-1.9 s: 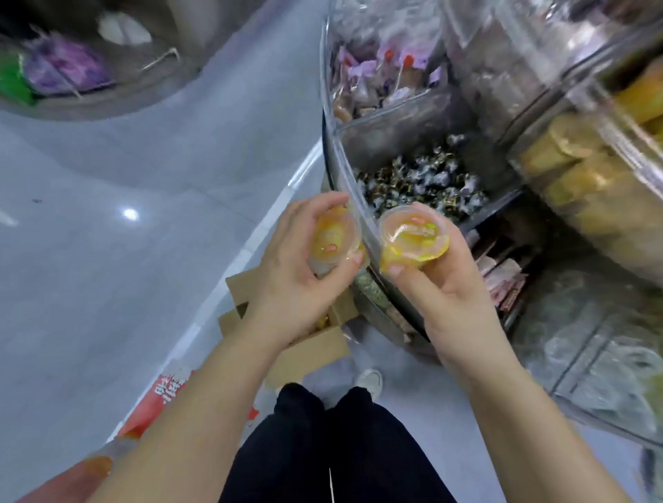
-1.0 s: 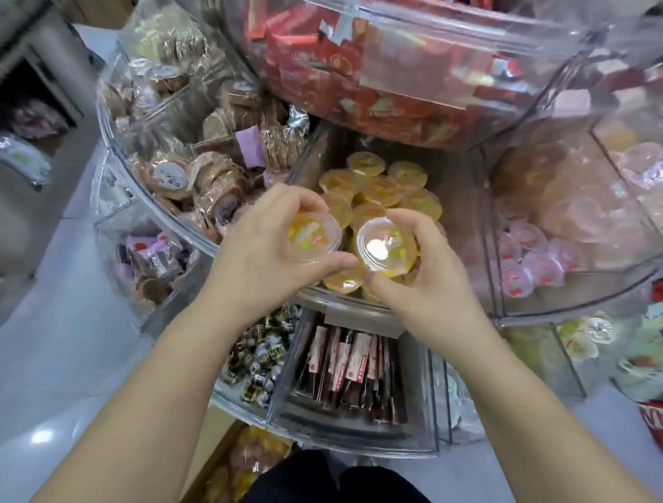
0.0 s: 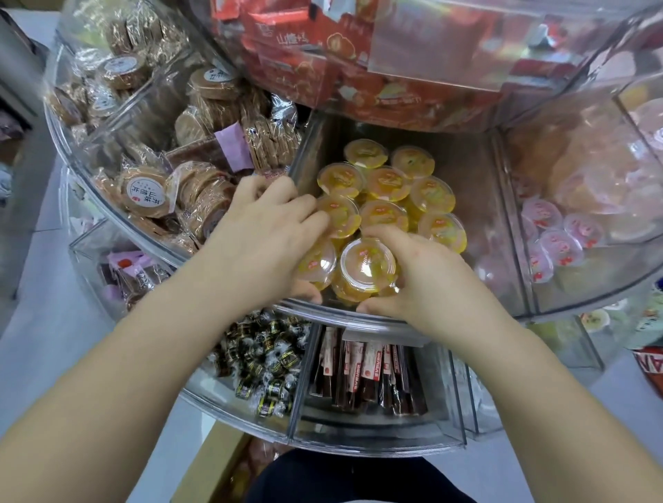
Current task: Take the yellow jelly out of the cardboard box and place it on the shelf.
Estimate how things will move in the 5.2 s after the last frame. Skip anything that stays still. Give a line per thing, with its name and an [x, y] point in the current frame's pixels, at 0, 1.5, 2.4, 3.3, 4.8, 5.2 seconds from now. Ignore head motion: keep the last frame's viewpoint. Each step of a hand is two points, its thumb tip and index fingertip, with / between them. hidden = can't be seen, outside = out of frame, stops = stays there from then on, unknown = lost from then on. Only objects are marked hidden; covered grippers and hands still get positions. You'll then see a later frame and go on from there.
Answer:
left hand: [314, 305]/[304, 228] [296, 276]/[316, 248] [303, 295]/[308, 255] [322, 260]/[329, 247] [252, 490]/[232, 488] [250, 478]/[234, 484]
right hand: [352, 309]/[359, 226] [362, 295]/[358, 232] [353, 298]/[356, 238] [354, 292]/[365, 248] [272, 439]/[262, 427] [273, 441]/[263, 426]

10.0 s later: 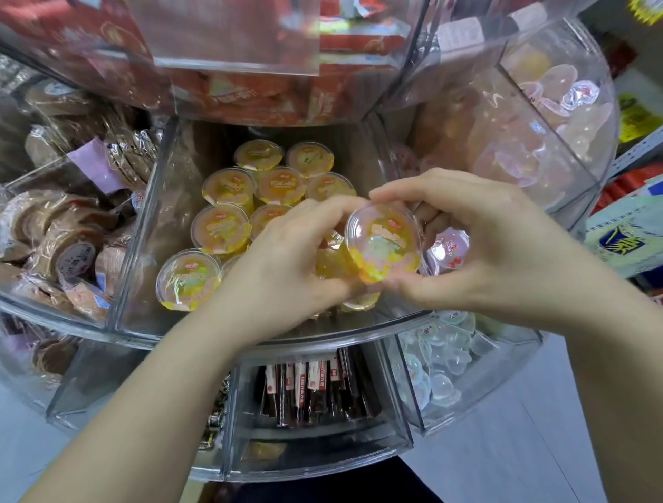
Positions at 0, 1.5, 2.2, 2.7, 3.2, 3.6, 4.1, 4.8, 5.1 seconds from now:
yellow jelly cup: [190, 280] [190, 280] [210, 290] [203, 273] [183, 283] stops
yellow jelly cup: [234, 269] hidden [254, 279] [258, 272] [245, 270] stops
yellow jelly cup: [337, 264] [315, 272] [308, 275] [302, 276] stops
yellow jelly cup: [382, 241] [369, 271] hidden hidden [343, 291] stops
yellow jelly cup: hidden hidden hidden hidden hidden hidden outside [250, 490] [227, 491]
left hand: [392, 291]/[385, 216] [300, 307]/[310, 264] [199, 327]/[217, 286] [229, 310]/[228, 277] outside/[7, 502] outside outside outside outside
right hand: [381, 285]/[361, 202] [374, 316]/[366, 260] [267, 322]/[246, 287] [273, 305]/[260, 266] [98, 491]/outside outside outside/[232, 501] [256, 484]/[242, 480] [227, 494]/[227, 493]

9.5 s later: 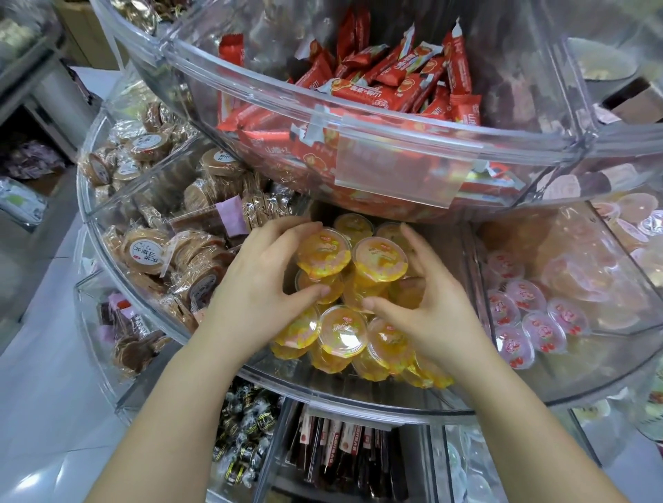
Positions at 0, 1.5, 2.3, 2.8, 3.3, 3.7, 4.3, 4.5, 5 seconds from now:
yellow jelly cup: hidden outside outside outside [377, 380] [370, 335] [345, 317] [326, 312] [295, 307]
yellow jelly cup: hidden hidden outside outside [476, 305] [435, 284] [432, 273] [437, 276] [450, 282]
left hand: [326, 291]/[319, 225] outside outside outside/[256, 433] [397, 402]/[373, 299] [398, 363]/[381, 277] [369, 346]/[354, 266] [346, 338]/[334, 262] [328, 331]/[291, 249]
right hand: [359, 300]/[398, 217] outside/[254, 494] outside outside/[348, 438] [433, 316]/[433, 272] [434, 312]/[411, 245] [429, 299]/[424, 240] [428, 305]/[432, 247] [426, 308]/[451, 233]

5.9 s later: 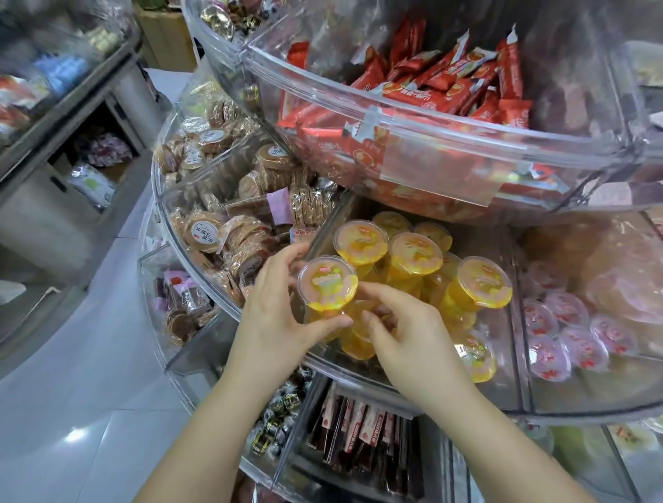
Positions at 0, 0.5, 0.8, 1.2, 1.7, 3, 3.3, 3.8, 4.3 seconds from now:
yellow jelly cup: hidden hidden hidden hidden outside outside outside outside [433, 424]
yellow jelly cup: hidden hidden hidden hidden outside [258, 496] outside outside [543, 412]
left hand: [356, 326]/[318, 244] [343, 316]/[336, 253] [338, 319]/[315, 242] outside/[181, 471] outside outside outside outside [497, 449]/[467, 369]
right hand: [361, 310]/[345, 276] [375, 306]/[364, 272] [383, 315]/[377, 293] [263, 470]/[242, 464] outside outside/[255, 490] outside outside [537, 476]/[509, 367]

